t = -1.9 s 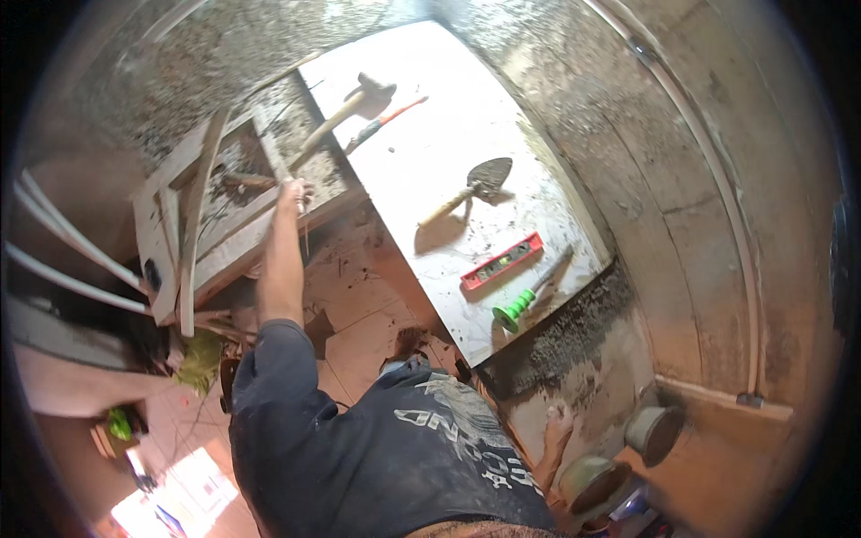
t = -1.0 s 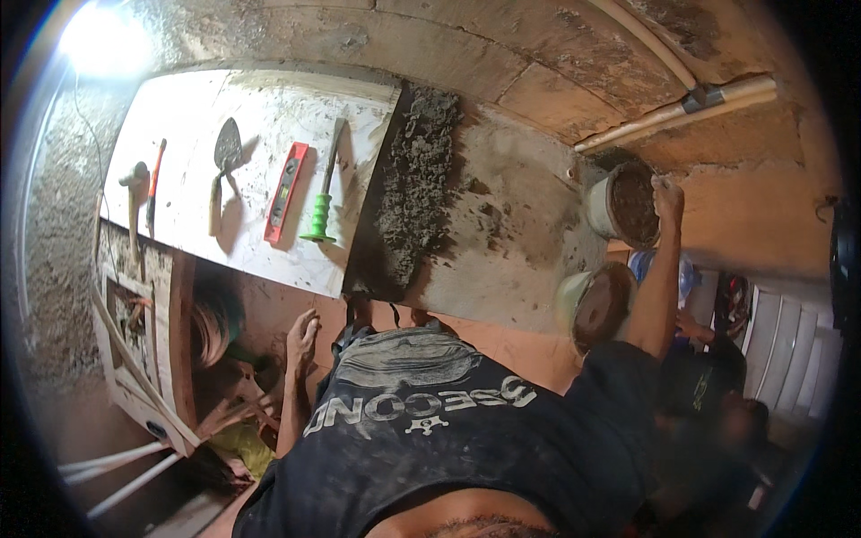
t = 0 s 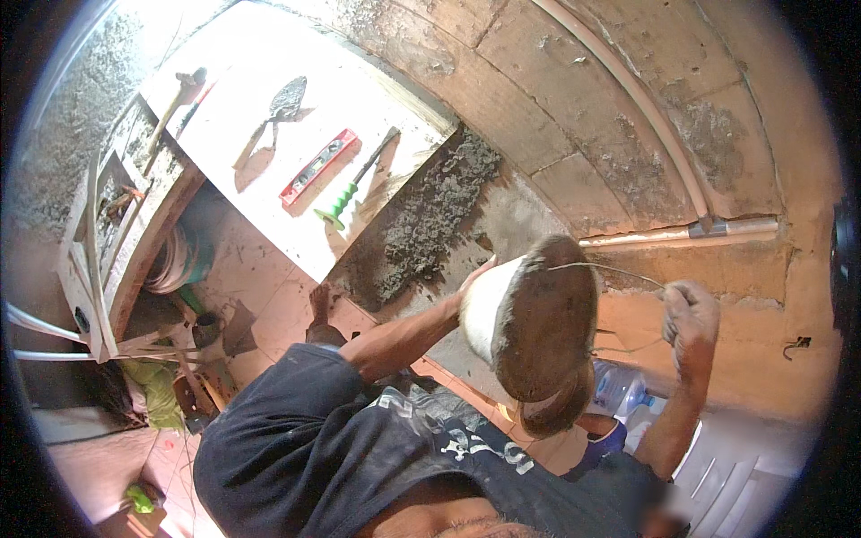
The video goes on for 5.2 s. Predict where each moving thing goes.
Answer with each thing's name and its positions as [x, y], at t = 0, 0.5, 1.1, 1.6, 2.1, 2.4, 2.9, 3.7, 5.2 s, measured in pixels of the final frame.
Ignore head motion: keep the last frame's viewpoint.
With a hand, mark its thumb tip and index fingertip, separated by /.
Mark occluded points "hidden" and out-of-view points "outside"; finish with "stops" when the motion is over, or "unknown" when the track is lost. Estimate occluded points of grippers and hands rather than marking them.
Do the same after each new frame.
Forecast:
white plastic bucket with wire handle: [529, 317] [485, 275] [512, 245] [508, 251] [555, 254] [624, 253] [584, 253] [454, 302] [604, 324]
left hand: [495, 257]/[525, 267] [422, 287]/[441, 289] [495, 258]/[478, 243] [486, 249]/[473, 231] [548, 263]/[528, 219] [609, 265]/[612, 212] [536, 256]/[539, 193] [403, 315]/[408, 288] [355, 346]/[350, 336]
right hand: [671, 287]/[665, 293] [548, 211]/[547, 216] [545, 220]/[550, 217] [552, 240]/[556, 237] [597, 261]/[592, 259] [665, 277]/[659, 271] [636, 282]/[636, 275] [523, 302]/[533, 293] [653, 297]/[651, 293]

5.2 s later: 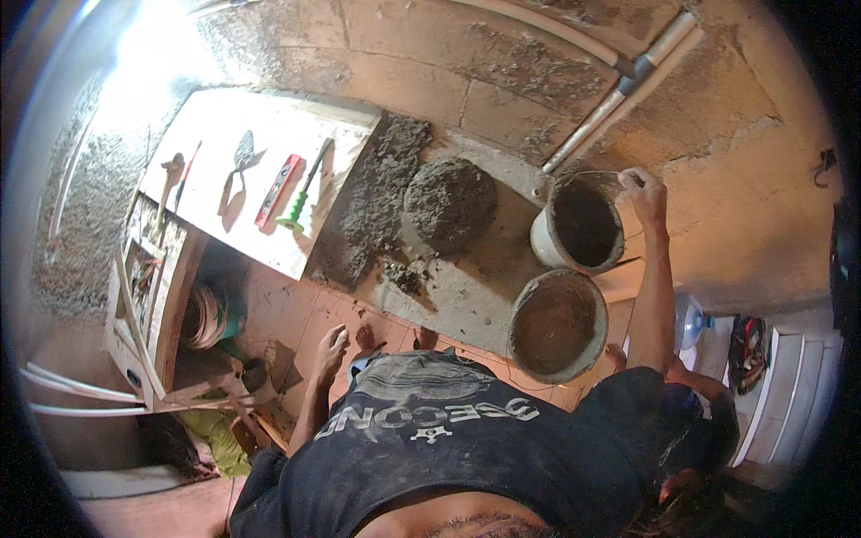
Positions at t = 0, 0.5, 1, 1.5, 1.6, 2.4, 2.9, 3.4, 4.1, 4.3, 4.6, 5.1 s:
white plastic bucket with wire handle: [579, 227] [573, 222] [556, 214] [513, 210] [513, 210] [513, 210] hidden hidden hidden hidden hidden hidden
mason's trowel with wooden handle: [238, 167] [238, 167] [238, 167] [238, 167] [238, 167] [312, 193] [546, 212] [503, 181] [508, 189] [474, 174] [459, 154] [503, 189]
left hand: [344, 334]/[344, 328] [341, 337]/[341, 333] [339, 342]/[338, 337] [304, 325]/[307, 320] [276, 297]/[275, 290] [297, 253]/[295, 237] [297, 296]/[307, 280] [290, 303]/[293, 292] [311, 323]/[310, 317] [308, 321]/[308, 314] [307, 333]/[306, 326] [302, 329]/[302, 322]
right hand: [619, 176]/[619, 174] [596, 196]/[595, 194] [582, 185]/[583, 181] [345, 290]/[345, 282] [314, 301]/[315, 293] [288, 239]/[319, 223] [532, 233]/[552, 224] [526, 203]/[524, 191] [517, 209]/[527, 194] [484, 184]/[494, 174] [473, 157]/[484, 157] [511, 202]/[521, 193]

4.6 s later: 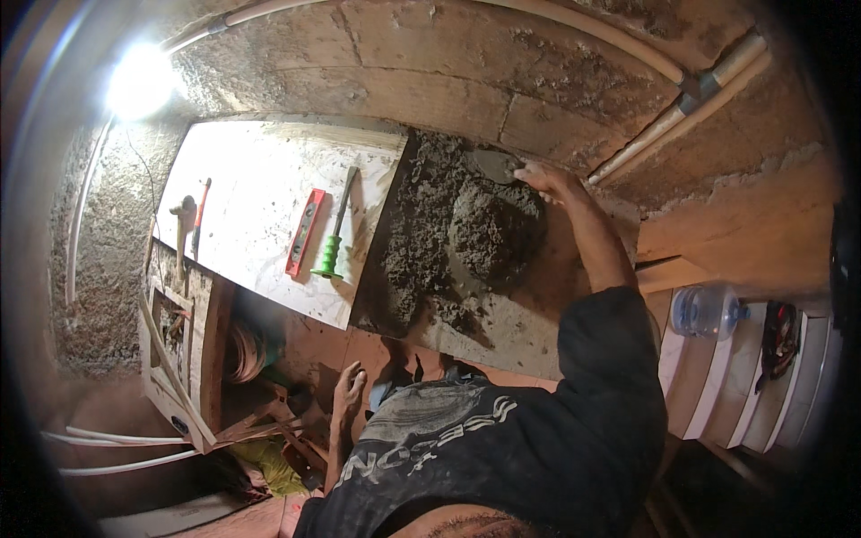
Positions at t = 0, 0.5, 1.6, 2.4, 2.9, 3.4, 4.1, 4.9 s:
mason's trowel with wooden handle: [509, 171] [557, 208] [573, 198] [584, 209] [607, 213] [611, 220] [577, 219] [564, 260]
left hand: [362, 374]/[358, 364] [355, 368]/[353, 359] [357, 389]/[354, 384] [352, 388]/[349, 382] [350, 378]/[346, 372] stops
right hand: [525, 175]/[534, 171] [566, 222]/[574, 209] [581, 208]/[588, 203] [594, 215]/[599, 221] [612, 230]/[620, 216] [625, 232]/[624, 216] [578, 222]/[584, 226] [568, 273]/[579, 269]

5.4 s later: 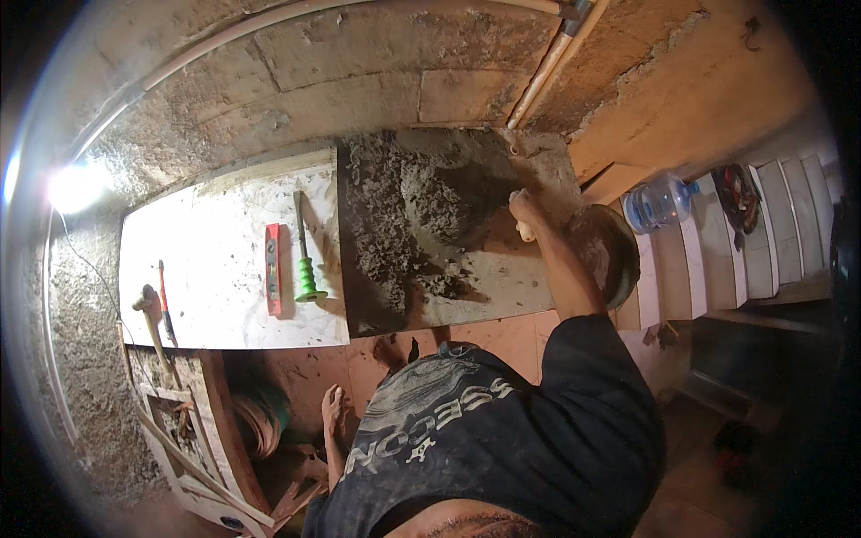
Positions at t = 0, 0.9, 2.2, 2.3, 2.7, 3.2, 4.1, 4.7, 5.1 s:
mason's trowel with wooden handle: [514, 200] [503, 239] [485, 192] [477, 200] [499, 169] [501, 162] [491, 170] [502, 193] [508, 194]
left hand: [339, 389]/[339, 387] [311, 392]/[314, 390] [323, 405]/[326, 402] [328, 404]/[330, 402] [340, 401]/[340, 400] [359, 389]/[364, 391] [342, 400]/[343, 397] [340, 393]/[344, 394] [327, 384]/[331, 384]
right hand: [513, 201]/[522, 198] [509, 245]/[521, 240] [491, 198]/[494, 197] [491, 207]/[494, 194] [502, 177]/[509, 166] [502, 161]/[497, 173] [494, 176]/[504, 171] [502, 193]/[510, 194] [507, 191]/[516, 191]

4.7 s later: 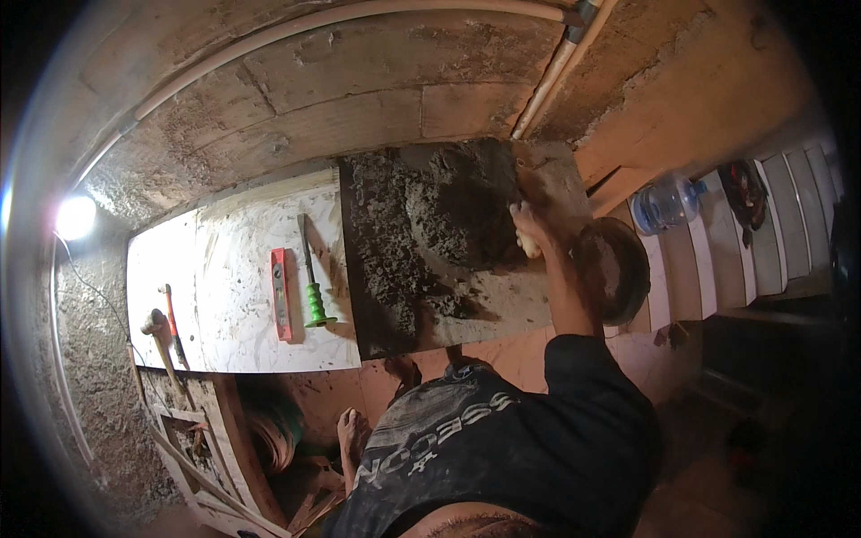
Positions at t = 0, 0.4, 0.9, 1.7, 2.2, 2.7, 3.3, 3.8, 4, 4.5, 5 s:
mason's trowel with wooden handle: [513, 207] [520, 207] [525, 224] [511, 217] [521, 272] [518, 286] [517, 256] [446, 252] [474, 273] [497, 288] [530, 304]
left hand: [353, 411]/[357, 410] [340, 402]/[344, 401] [346, 407]/[350, 406] [342, 400]/[345, 400] [334, 400]/[339, 401] [318, 395]/[322, 394] [314, 402]/[319, 401] [321, 395]/[327, 397] [312, 389]/[317, 390] [326, 416]/[329, 423] [319, 403]/[323, 402]
right hand: [513, 207]/[521, 207] [519, 204]/[528, 204] [524, 220]/[533, 220] [522, 224]/[524, 226] [516, 273]/[527, 272] [510, 283]/[522, 282] [517, 248]/[524, 254] [445, 269]/[459, 269] [463, 277]/[477, 277] [489, 293]/[498, 292] [530, 297]/[529, 301]

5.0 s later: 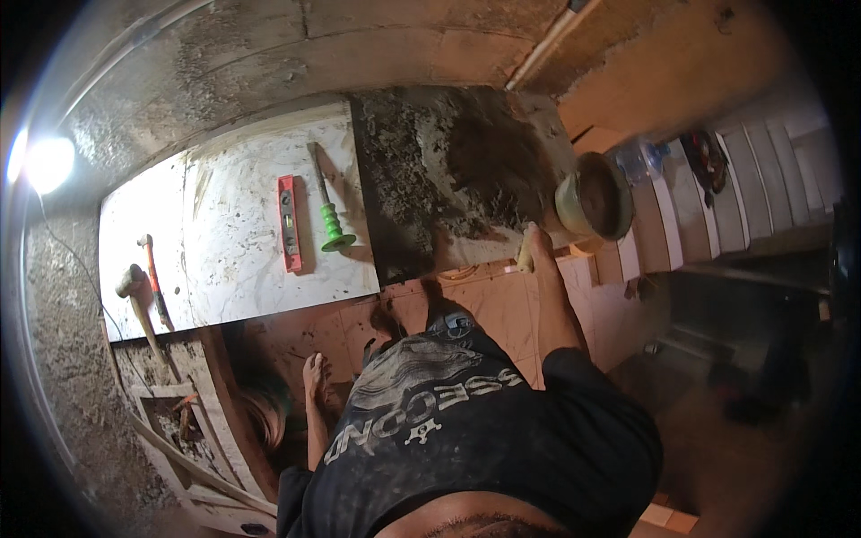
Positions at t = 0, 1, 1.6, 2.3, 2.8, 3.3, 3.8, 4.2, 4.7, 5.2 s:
mason's trowel with wooden handle: [527, 229] [458, 163] [478, 133] [460, 171] [504, 210] [464, 239] [511, 251] [508, 224] [449, 256] [498, 255]
left hand: [319, 355]/[321, 355] [389, 321]/[384, 317] [401, 305]/[404, 298] [404, 301]/[402, 296] [390, 314]/[390, 308] [388, 290]/[394, 291] [389, 316]/[392, 309] [384, 317]/[388, 309] [376, 320]/[378, 309] [362, 298]/[375, 296]
right hand: [527, 220]/[525, 227] [465, 159]/[469, 169] [481, 123]/[475, 134] [479, 160]/[479, 169] [515, 198]/[526, 202] [470, 244]/[473, 247] [500, 255]/[499, 256] [507, 239]/[508, 241] [454, 260]/[452, 268] [498, 258]/[493, 266]

